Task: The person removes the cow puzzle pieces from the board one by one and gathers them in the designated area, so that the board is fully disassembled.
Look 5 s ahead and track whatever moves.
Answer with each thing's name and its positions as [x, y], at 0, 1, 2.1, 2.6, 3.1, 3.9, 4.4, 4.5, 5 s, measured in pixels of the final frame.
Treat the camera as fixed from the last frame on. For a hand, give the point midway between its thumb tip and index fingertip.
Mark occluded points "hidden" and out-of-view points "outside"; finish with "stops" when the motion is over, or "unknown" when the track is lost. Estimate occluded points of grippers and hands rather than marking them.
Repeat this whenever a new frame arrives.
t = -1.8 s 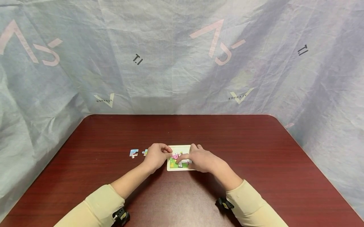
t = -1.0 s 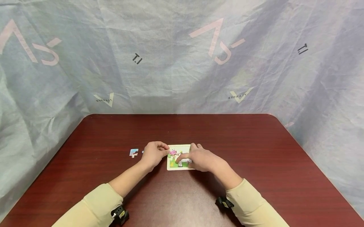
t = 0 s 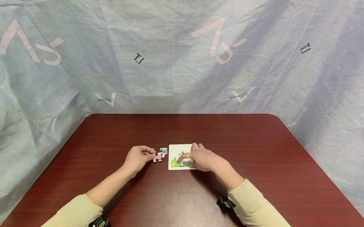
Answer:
pink cow face puzzle piece: [158, 158] [136, 162] [132, 163] stops
left hand: [156, 155] [135, 160] [132, 160] [139, 156] [154, 155] [178, 155] [183, 157] stops

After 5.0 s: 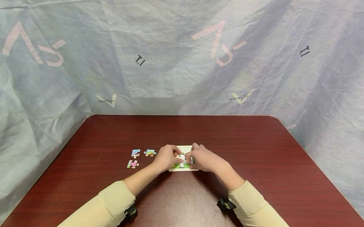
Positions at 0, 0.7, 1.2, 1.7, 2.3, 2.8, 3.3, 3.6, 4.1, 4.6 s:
white cow body puzzle piece: [183, 158] [183, 157] [183, 157] [181, 155] [167, 157] [158, 160] [150, 162] [148, 163] stops
left hand: [184, 158] [184, 158] [182, 155] [179, 153] [167, 156] [157, 157] [150, 160] [148, 161] [148, 162] [154, 161]

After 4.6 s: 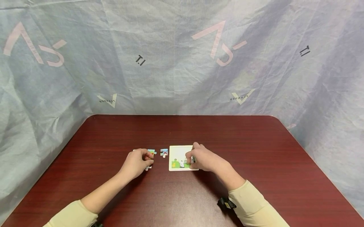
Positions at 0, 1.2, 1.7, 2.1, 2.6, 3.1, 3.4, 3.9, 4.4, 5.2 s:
black-spotted cow rear puzzle piece: hidden [191, 159] [191, 159] [190, 159] [191, 158] [190, 157] [188, 155] [180, 154] [171, 156] [163, 160]
left hand: [154, 161] [184, 159] [189, 157] [189, 158] [189, 156] [188, 156] [188, 154] [178, 154] [169, 156] [161, 160]

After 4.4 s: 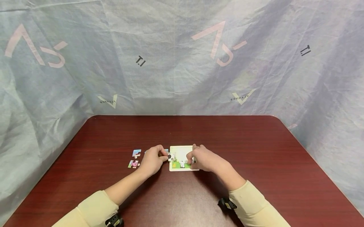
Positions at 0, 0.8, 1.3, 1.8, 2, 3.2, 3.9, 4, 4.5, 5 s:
black-spotted cow rear puzzle piece: [171, 156] [163, 161] stops
left hand: [170, 157] [161, 161] [162, 164] [164, 162] [170, 163] [178, 164] [179, 163] [178, 163] [177, 161] [173, 159]

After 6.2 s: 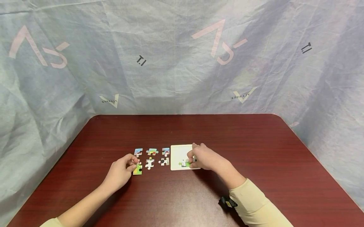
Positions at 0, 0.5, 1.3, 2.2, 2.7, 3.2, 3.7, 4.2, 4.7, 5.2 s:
green and yellow corner puzzle piece: [138, 170] [129, 174] stops
cow legs and grass puzzle piece: [185, 164] [185, 164] [185, 164] [185, 164] [185, 164] [186, 164] [187, 164] [186, 164] [181, 161] [165, 163]
left hand: [138, 165] [132, 169] [134, 168] [168, 163] [183, 164] [186, 164] [186, 164] [185, 163] [180, 158] [165, 160]

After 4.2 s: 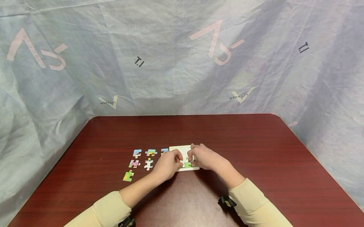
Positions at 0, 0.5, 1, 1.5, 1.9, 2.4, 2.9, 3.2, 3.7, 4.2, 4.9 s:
cow legs and grass puzzle piece: [185, 164] [180, 162] [164, 163] [153, 169] [148, 173] [145, 177] stops
left hand: [184, 163] [178, 158] [164, 161] [152, 165] [147, 170] [145, 173] [144, 174] [147, 172] [160, 170] [175, 165] [190, 162]
right hand: [194, 165] [194, 164] [194, 164] [194, 164] [194, 164] [194, 164] [194, 165] [194, 165] [193, 160] [194, 157] [194, 162]

